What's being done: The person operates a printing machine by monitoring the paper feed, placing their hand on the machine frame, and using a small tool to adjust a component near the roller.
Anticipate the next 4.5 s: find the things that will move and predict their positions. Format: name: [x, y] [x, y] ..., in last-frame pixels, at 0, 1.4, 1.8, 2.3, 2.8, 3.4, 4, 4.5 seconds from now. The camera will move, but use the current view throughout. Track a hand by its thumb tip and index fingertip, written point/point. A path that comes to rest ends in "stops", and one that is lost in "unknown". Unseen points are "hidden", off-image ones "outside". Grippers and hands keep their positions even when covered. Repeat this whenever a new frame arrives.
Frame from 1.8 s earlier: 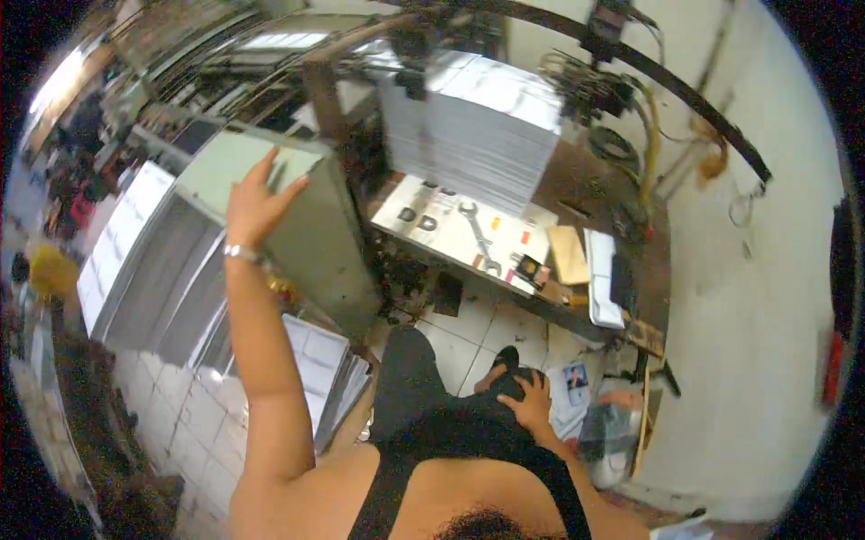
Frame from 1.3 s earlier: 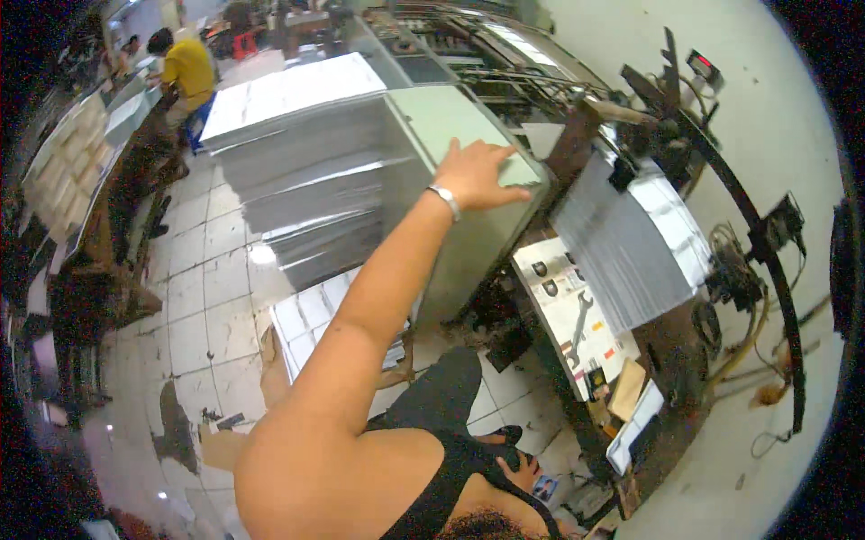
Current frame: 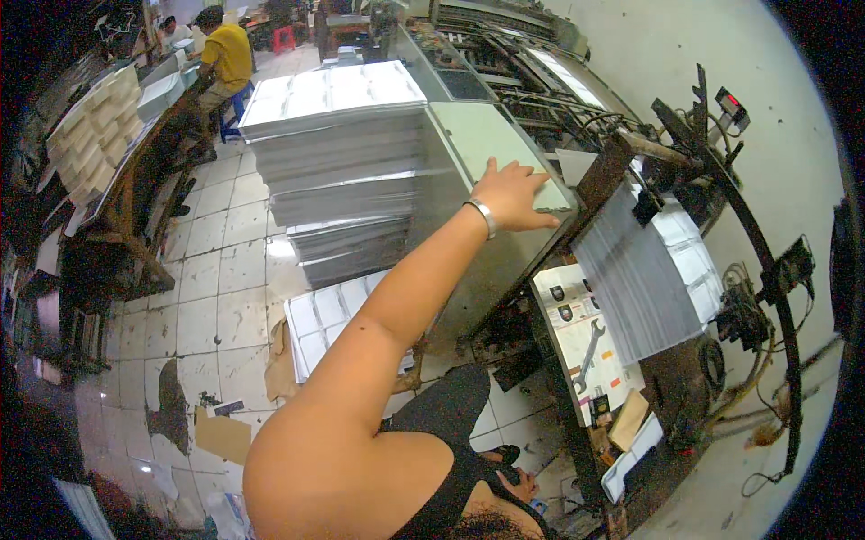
left hand: [552, 225]/[543, 177] [548, 222]/[539, 174] [545, 222]/[537, 173] [547, 221]/[538, 173] [546, 221]/[539, 172] [545, 221]/[537, 174] [545, 221]/[536, 174] [535, 219]/[531, 172]

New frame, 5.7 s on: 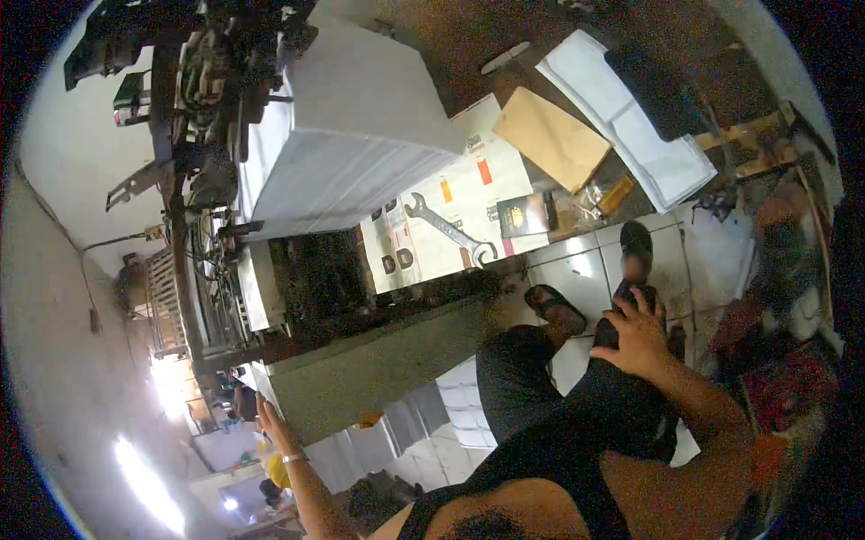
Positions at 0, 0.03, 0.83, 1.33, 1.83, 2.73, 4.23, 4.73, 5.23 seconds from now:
left hand: [266, 403]/[256, 392] [266, 403]/[256, 392] [267, 405]/[261, 394] [268, 403]/[262, 392] [267, 405]/[266, 394] [276, 399]/[269, 391] [295, 410]/[279, 412] stops
right hand: [595, 356]/[609, 316] [595, 356]/[609, 316] [595, 353]/[607, 316] [594, 349]/[607, 313] [596, 347]/[609, 310] [603, 336]/[614, 303] [632, 384]/[627, 349] stops

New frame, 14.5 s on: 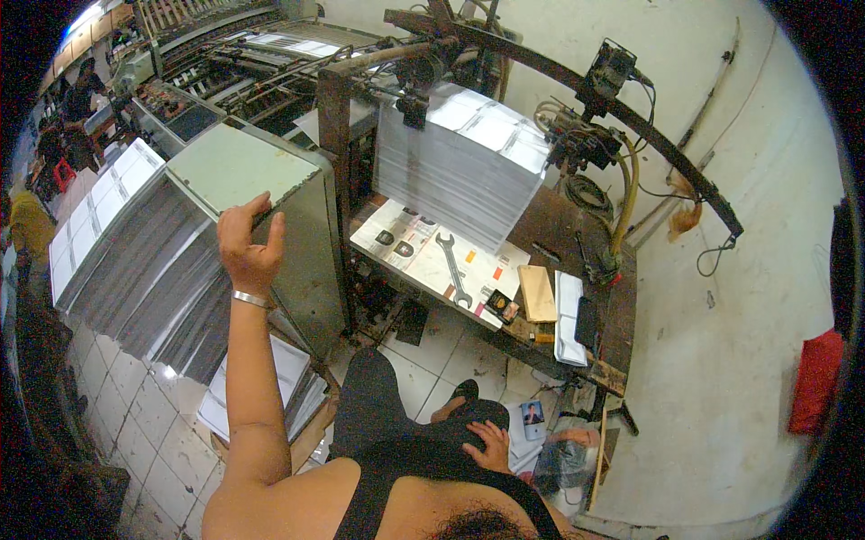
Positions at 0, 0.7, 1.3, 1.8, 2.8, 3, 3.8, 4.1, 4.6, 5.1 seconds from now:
left hand: [277, 214]/[266, 197] [279, 212]/[269, 197] [279, 212]/[270, 196] [279, 212]/[269, 195] [276, 214]/[266, 198] [278, 214]/[270, 196] [216, 209]/[213, 191] [198, 206]/[199, 190] [182, 200]/[179, 186] [201, 206]/[198, 192]

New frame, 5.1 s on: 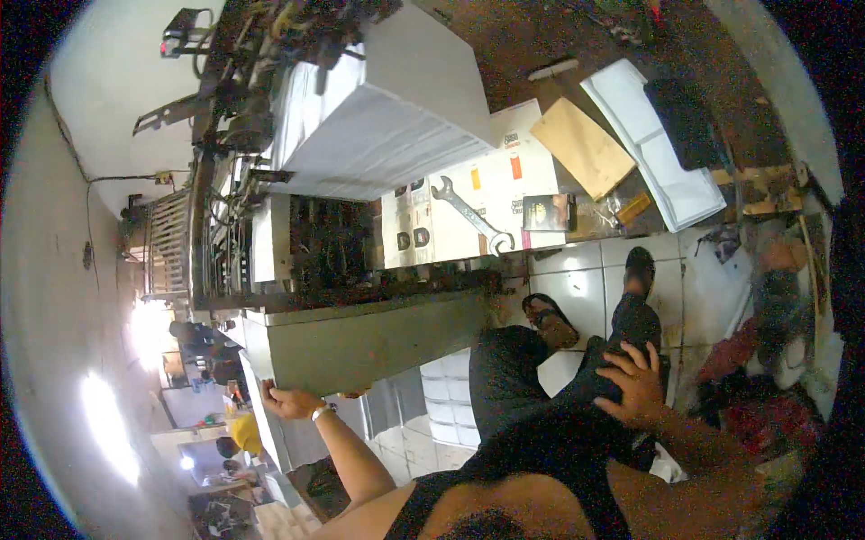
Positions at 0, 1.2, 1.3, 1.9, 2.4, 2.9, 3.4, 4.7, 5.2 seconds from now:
left hand: [269, 391]/[264, 382] [295, 373]/[284, 370] stops
right hand: [596, 405]/[603, 375] [615, 379]/[619, 352] stops

